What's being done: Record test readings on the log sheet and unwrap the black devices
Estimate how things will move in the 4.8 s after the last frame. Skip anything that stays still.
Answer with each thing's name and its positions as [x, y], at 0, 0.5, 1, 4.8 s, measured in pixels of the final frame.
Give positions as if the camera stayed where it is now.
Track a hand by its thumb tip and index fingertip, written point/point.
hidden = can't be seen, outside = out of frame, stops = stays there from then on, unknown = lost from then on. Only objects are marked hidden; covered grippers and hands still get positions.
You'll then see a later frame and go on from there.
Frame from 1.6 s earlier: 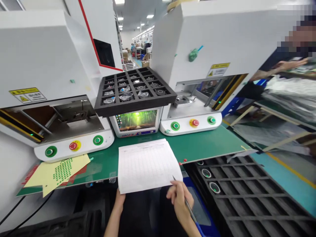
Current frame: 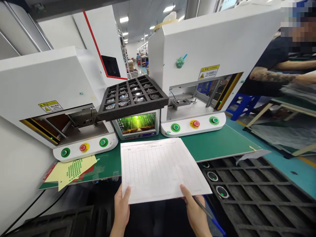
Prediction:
white paper log sheet pad: [159, 170] [184, 175] [229, 191] [222, 151]
blue ballpoint pen: [202, 207] [234, 223] hidden [206, 137]
left hand: [131, 184]/[131, 179] [134, 191]/[126, 178] [183, 175]/[203, 183] unknown
right hand: [178, 184]/[179, 182] [208, 189]/[214, 176] unknown

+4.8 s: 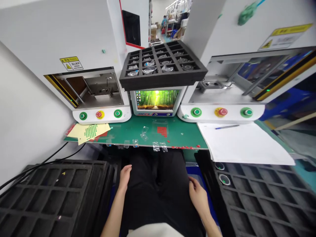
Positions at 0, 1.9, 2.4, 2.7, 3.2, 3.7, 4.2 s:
right hand: [189, 181]/[185, 179] [195, 152]/[198, 158] [192, 145]/[194, 149] [190, 143]/[194, 148] [202, 145]/[204, 144] [184, 152]/[184, 142] [177, 152]/[174, 144]

